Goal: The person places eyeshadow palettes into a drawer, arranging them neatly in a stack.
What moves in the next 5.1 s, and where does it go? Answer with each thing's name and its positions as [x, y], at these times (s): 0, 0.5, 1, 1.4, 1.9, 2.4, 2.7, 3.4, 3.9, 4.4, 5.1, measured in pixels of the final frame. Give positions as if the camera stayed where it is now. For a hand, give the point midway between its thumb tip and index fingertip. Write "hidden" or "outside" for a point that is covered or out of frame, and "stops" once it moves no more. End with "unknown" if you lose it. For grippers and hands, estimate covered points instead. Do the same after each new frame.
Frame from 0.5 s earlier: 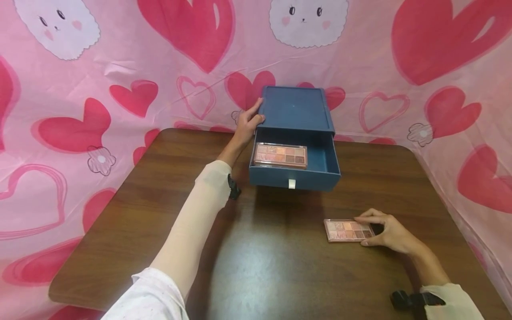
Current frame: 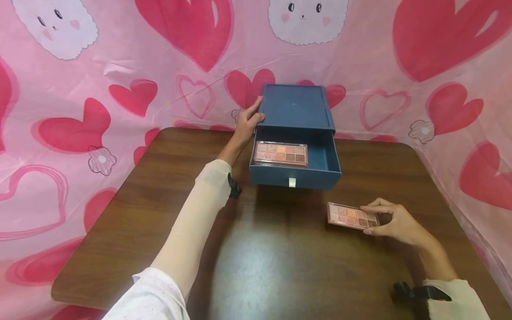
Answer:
pink eyeshadow palette: [354, 218] [360, 199] [378, 176] [380, 166] [365, 156] [323, 152] [306, 153] [285, 153] stops
right hand: [365, 223] [374, 204] [395, 182] [398, 170] [382, 159] [337, 154] [318, 154] [296, 156] [293, 150] [330, 146] [300, 195]

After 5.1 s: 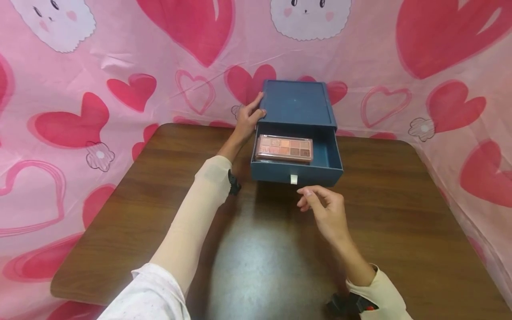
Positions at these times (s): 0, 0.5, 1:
right hand: [302, 192] [289, 178] [288, 177]

